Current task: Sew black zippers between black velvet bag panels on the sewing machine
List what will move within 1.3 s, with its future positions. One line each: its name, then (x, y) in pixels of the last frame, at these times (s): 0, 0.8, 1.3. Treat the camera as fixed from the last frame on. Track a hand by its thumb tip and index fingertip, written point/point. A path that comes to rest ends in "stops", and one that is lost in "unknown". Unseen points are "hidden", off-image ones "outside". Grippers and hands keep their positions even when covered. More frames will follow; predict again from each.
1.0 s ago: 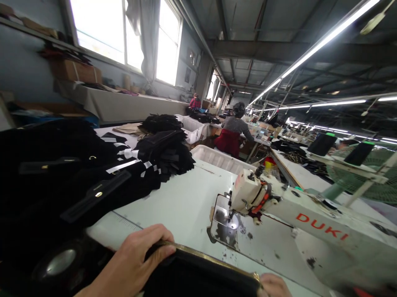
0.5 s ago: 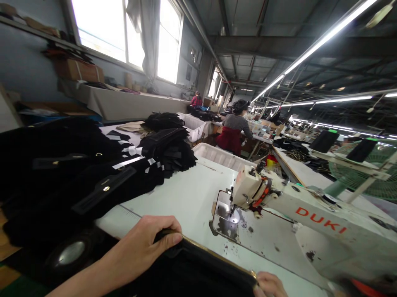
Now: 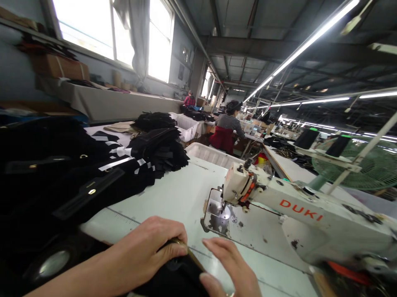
black velvet bag piece with sewn zipper: (177, 276) (185, 260) (183, 267)
left hand: (187, 243)/(182, 259) (192, 252)/(196, 232) (187, 253)/(193, 256)

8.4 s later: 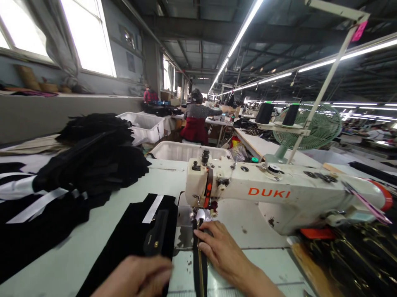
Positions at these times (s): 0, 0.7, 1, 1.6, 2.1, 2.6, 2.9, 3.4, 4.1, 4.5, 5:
black zipper with gold teeth: (200, 262) (204, 256) (201, 255) (199, 250) (199, 248) (198, 242) (198, 244) (197, 245) (199, 245) (199, 242) (200, 254)
black velvet panel with white label and leather patch: (133, 246) (171, 249) (164, 241) (164, 237) (163, 237) (164, 230) (164, 231) (163, 233) (161, 232) (161, 230) (163, 244)
left hand: (169, 248)/(173, 245) (182, 229)/(187, 212) (188, 255)/(197, 227) (187, 248)/(199, 225) (182, 246)/(196, 226) (184, 239)/(198, 222) (184, 239)/(197, 222) (182, 238)/(197, 223) (182, 238)/(199, 224) (184, 238)/(199, 222) (188, 272)/(200, 240)
right hand: (200, 248)/(192, 234) (201, 264)/(191, 241) (200, 263)/(191, 239) (194, 262)/(192, 237) (199, 244)/(195, 229) (196, 237)/(196, 221) (196, 238)/(196, 221) (197, 239)/(195, 223) (201, 238)/(194, 224) (201, 238)/(196, 222) (215, 251)/(200, 227)

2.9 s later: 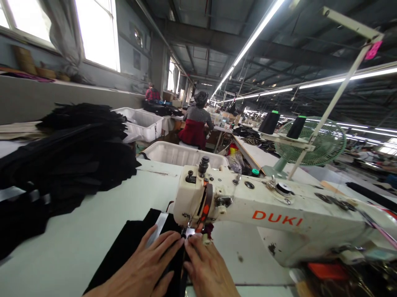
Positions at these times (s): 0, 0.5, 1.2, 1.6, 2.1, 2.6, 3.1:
black zipper with gold teeth: (184, 274) (183, 276) (184, 275) (185, 270) (185, 291) outside outside
black velvet panel with white label and leather patch: (141, 257) (140, 259) (137, 258) (138, 255) (136, 278) outside outside
left hand: (166, 269)/(185, 246) (164, 267)/(185, 247) (163, 268)/(188, 250) (167, 267)/(188, 246) outside/(186, 276) outside/(161, 294) outside/(165, 296)
right hand: (182, 264)/(184, 242) (183, 266)/(182, 244) (188, 265)/(182, 246) (188, 264)/(184, 243) (204, 287)/(189, 253) outside outside

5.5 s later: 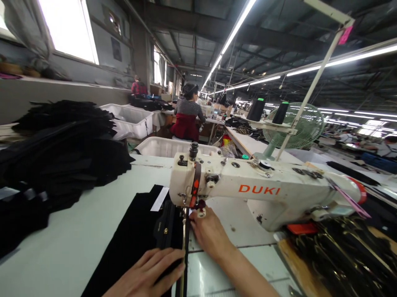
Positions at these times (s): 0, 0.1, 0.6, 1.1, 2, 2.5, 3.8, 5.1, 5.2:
black zipper with gold teeth: (184, 249) (184, 254) (181, 262) (182, 264) (181, 236) (184, 224) (143, 267) (185, 260) (184, 263)
black velvet panel with white label and leather patch: hidden (141, 247) (138, 250) (137, 253) (145, 214) (150, 206) (186, 263) (223, 258) (222, 258)
right hand: (195, 225)/(189, 221) (194, 224)/(187, 220) (193, 217)/(193, 218) (196, 212)/(194, 206) (197, 240)/(182, 237) (195, 238)/(181, 234) (179, 265)/(169, 254) (184, 278)/(179, 249) (187, 278)/(180, 251)

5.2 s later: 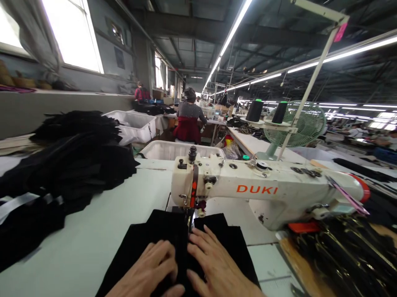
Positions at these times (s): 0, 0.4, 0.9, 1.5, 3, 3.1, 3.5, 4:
black zipper with gold teeth: (187, 260) (187, 259) (186, 255) (185, 250) (186, 240) (186, 239) (186, 236) (186, 253)
black velvet panel with white label and leather patch: (223, 256) (223, 255) (221, 253) (217, 241) (218, 237) (218, 236) (217, 231) (218, 246)
black velvet panel: hidden (147, 255) (145, 255) (145, 245) (150, 237) (150, 235) (150, 233) (146, 249)
right hand: (191, 274)/(184, 249) (193, 269)/(185, 247) (192, 266)/(187, 249) (194, 246)/(186, 226) (196, 245)/(186, 232) (195, 243)/(185, 230) (191, 233)/(186, 221) (193, 233)/(185, 220)

